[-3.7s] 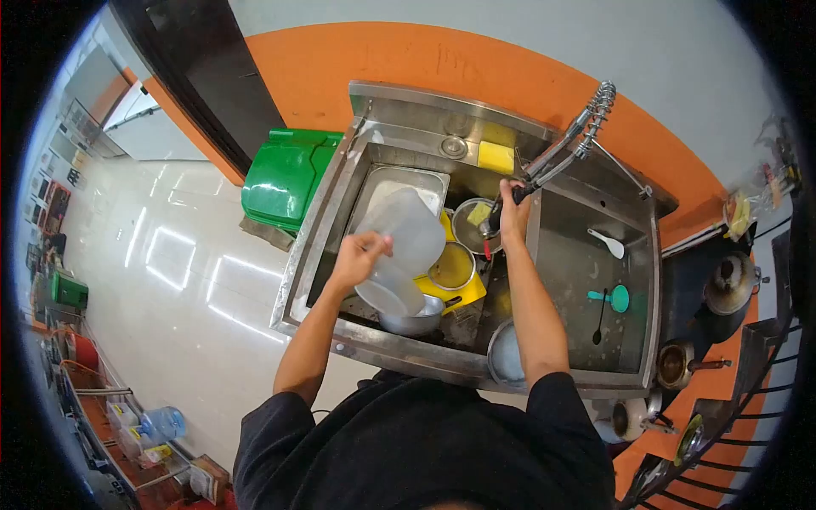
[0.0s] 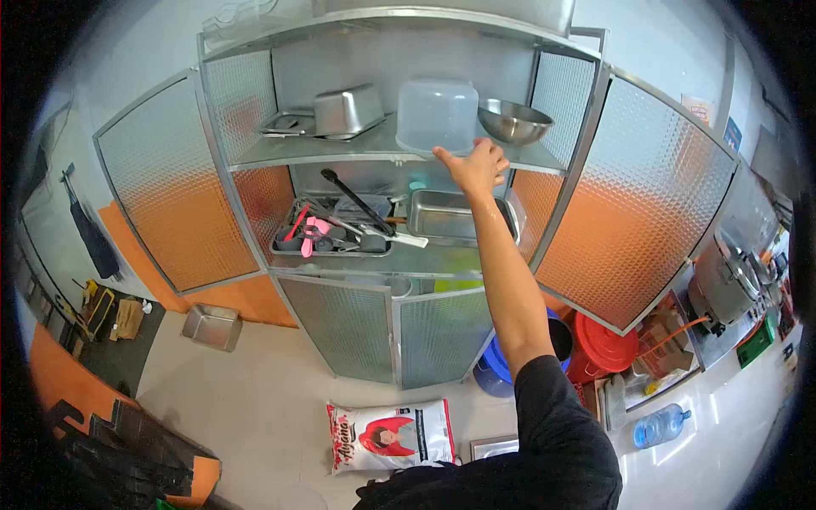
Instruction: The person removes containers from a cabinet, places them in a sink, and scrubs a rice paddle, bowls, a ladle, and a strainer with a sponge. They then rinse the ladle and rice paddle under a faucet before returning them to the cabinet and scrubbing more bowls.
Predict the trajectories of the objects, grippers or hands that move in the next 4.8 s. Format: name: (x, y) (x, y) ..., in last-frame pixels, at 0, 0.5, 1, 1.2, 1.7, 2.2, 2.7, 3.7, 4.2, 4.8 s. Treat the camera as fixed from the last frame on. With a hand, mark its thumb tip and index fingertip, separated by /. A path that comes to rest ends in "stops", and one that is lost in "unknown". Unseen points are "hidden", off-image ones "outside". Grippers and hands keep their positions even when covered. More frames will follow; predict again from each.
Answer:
small round translucent plastic bowl: hidden (337, 405) (483, 234) (481, 217) (476, 226) hidden hidden hidden hidden hidden
left hand: (266, 505)/(274, 505) (303, 390)/(311, 395) (463, 247)/(463, 246) (466, 216)/(469, 214) (469, 226)/(462, 229) (491, 348)/(498, 353) outside unknown
right hand: (447, 152)/(486, 145) (498, 377)/(506, 366) outside (529, 509)/(528, 508) outside outside unknown

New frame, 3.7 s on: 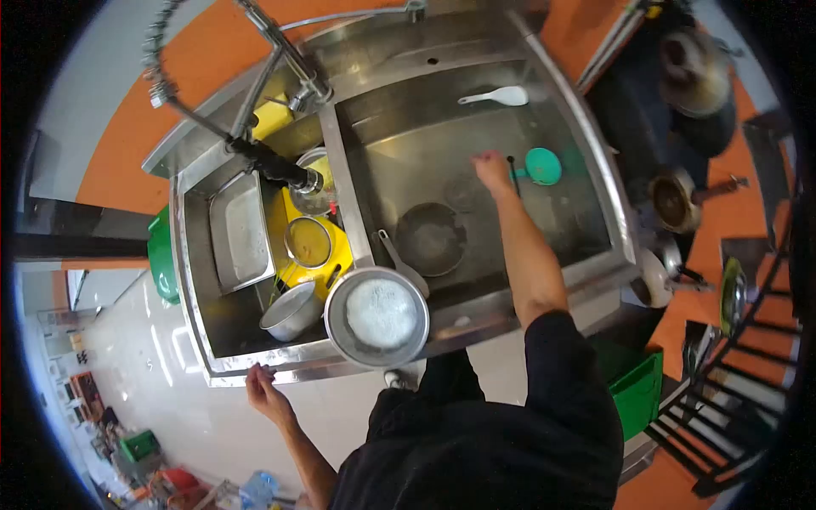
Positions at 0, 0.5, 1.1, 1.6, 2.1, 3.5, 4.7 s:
white rice paddle: (501, 96) (501, 96) (447, 143) (256, 264) (214, 332) (189, 340) (242, 289)
soapy yellow sponge: (320, 172) (320, 172) (320, 172) (320, 172) (320, 173) (395, 293) (304, 198)
left hand: (258, 365)/(257, 357) (265, 407)/(263, 402) (236, 328)/(237, 320) (254, 263)/(265, 260) (221, 330)/(225, 328) (192, 343)/(198, 338) (229, 293)/(235, 293)
right hand: (473, 148)/(483, 149) (485, 91)/(476, 92) (457, 165)/(462, 159) (273, 307)/(270, 284) (286, 216)/(282, 204) (358, 337)/(344, 312) (252, 231)/(263, 229)

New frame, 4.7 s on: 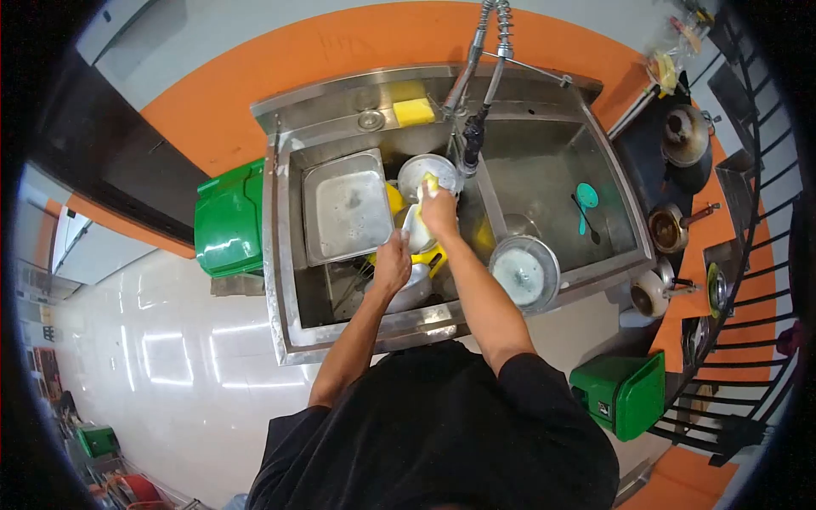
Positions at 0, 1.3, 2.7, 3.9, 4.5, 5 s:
white rice paddle: (414, 233) (410, 232) (352, 224) (349, 228) (371, 232) (355, 233)
soapy yellow sponge: (431, 186) (426, 175) (398, 229) (383, 226) (387, 231) (375, 227)
left hand: (409, 231)/(403, 237) (396, 221)/(421, 243) (352, 204)/(367, 200) (341, 220)/(350, 213) (369, 219)/(390, 214) (362, 220)/(380, 212)
right hand: (423, 189)/(427, 191) (417, 176)/(423, 180) (382, 235)/(384, 231) (386, 236)/(378, 212) (384, 221)/(382, 207) (379, 220)/(377, 205)

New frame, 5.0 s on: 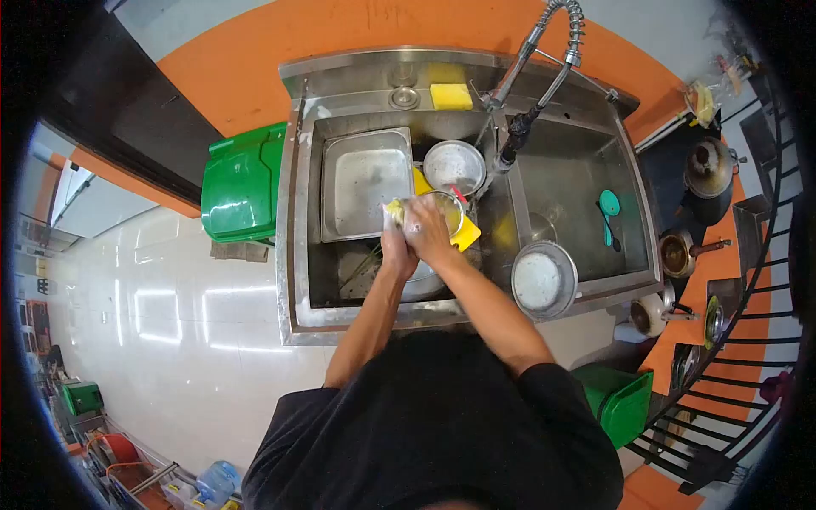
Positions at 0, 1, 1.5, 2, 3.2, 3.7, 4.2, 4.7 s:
white rice paddle: (390, 219) (367, 214) (349, 212) (373, 215) (296, 272) (297, 281) stops
cream rice paddle: hidden hidden hidden hidden (548, 234) (548, 234) (544, 242) (484, 206)
soapy yellow sponge: (396, 209) (386, 210) (387, 232) (363, 224) (613, 248) (594, 241) (533, 267) (527, 272)
left hand: (393, 204)/(412, 197) (367, 202)/(377, 192) (348, 204)/(357, 195) (340, 222)/(366, 217) (296, 264)/(279, 260) (544, 217)/(547, 213) (535, 232)/(532, 230) (478, 213)/(474, 217)
right hand: (410, 205)/(410, 189) (385, 219)/(394, 204) (395, 245)/(391, 228) (362, 227)/(362, 212) (610, 233)/(618, 230) (587, 225)/(589, 227) (537, 274)/(532, 259) (528, 283)/(536, 267)

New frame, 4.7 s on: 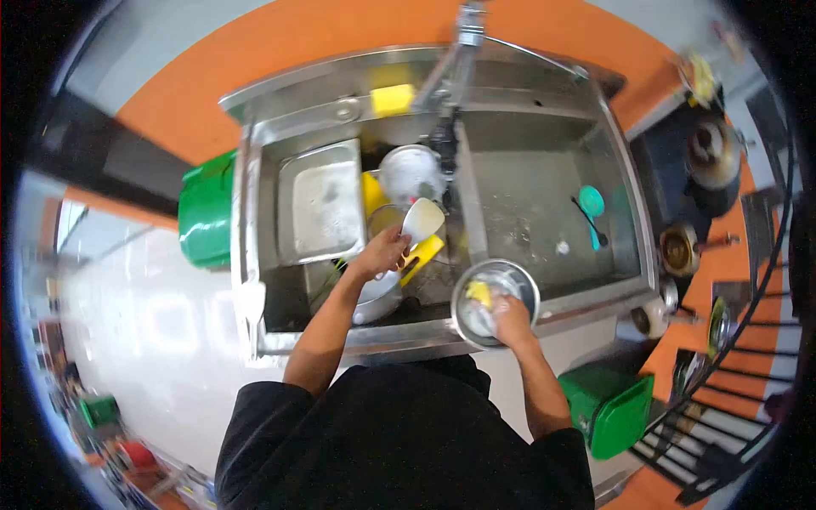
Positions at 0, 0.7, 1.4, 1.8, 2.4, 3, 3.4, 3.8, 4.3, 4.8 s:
cream rice paddle: (418, 227) (349, 270) (348, 254) (357, 253) (341, 259) (349, 262) (352, 253) (344, 251) stops
soapy yellow sponge: (479, 293) (360, 250) (379, 224) (383, 209) (331, 228) (358, 228) (357, 213) (354, 215) (368, 201) (382, 195)
left hand: (411, 236)/(410, 239) (350, 273)/(360, 276) (341, 262)/(356, 269) (350, 261)/(365, 264) (337, 251)/(358, 268) (350, 270)/(359, 284) (359, 273)/(363, 283) (353, 273)/(355, 276) (350, 270)/(354, 276) (346, 263)/(352, 269)
right hand: (479, 306)/(492, 286) (348, 247)/(350, 231) (370, 209)/(369, 198) (367, 205)/(364, 198) (323, 230)/(328, 211) (350, 239)/(342, 221) (353, 213)/(351, 212) (344, 210)/(348, 209) (355, 191)/(353, 189) (361, 181)/(370, 169)

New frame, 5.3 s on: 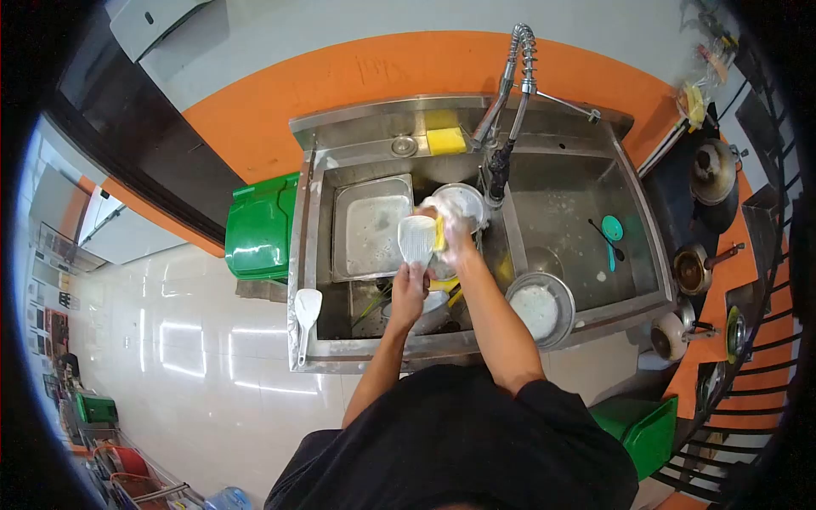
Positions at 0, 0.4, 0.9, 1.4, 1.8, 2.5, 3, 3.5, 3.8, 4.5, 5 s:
cream rice paddle: (416, 245) (418, 249) (397, 246) (401, 239) (388, 230) (385, 261) (362, 232) (387, 233) (403, 245) (358, 244) (357, 251)
soapy yellow sponge: (440, 231) (429, 211) (409, 228) (412, 226) (403, 226) (387, 257) (394, 245) (397, 234) (415, 200) (385, 249) (398, 264)
left hand: (417, 257)/(422, 274) (406, 254)/(428, 276) (393, 249)/(416, 268) (404, 253)/(418, 266) (398, 249)/(407, 243) (380, 235)/(392, 229) (365, 228)/(388, 206) (419, 261)/(416, 253) (421, 256)/(427, 262) (356, 236)/(356, 215) (339, 243)/(356, 217)
right hand: (428, 203)/(422, 203) (416, 207)/(411, 206) (399, 220)/(398, 215) (412, 218)/(409, 213) (398, 226)/(410, 209) (381, 267)/(384, 247) (393, 248)/(393, 232) (398, 229)/(393, 214) (404, 212)/(401, 202) (387, 268)/(380, 252) (396, 282)/(386, 267)

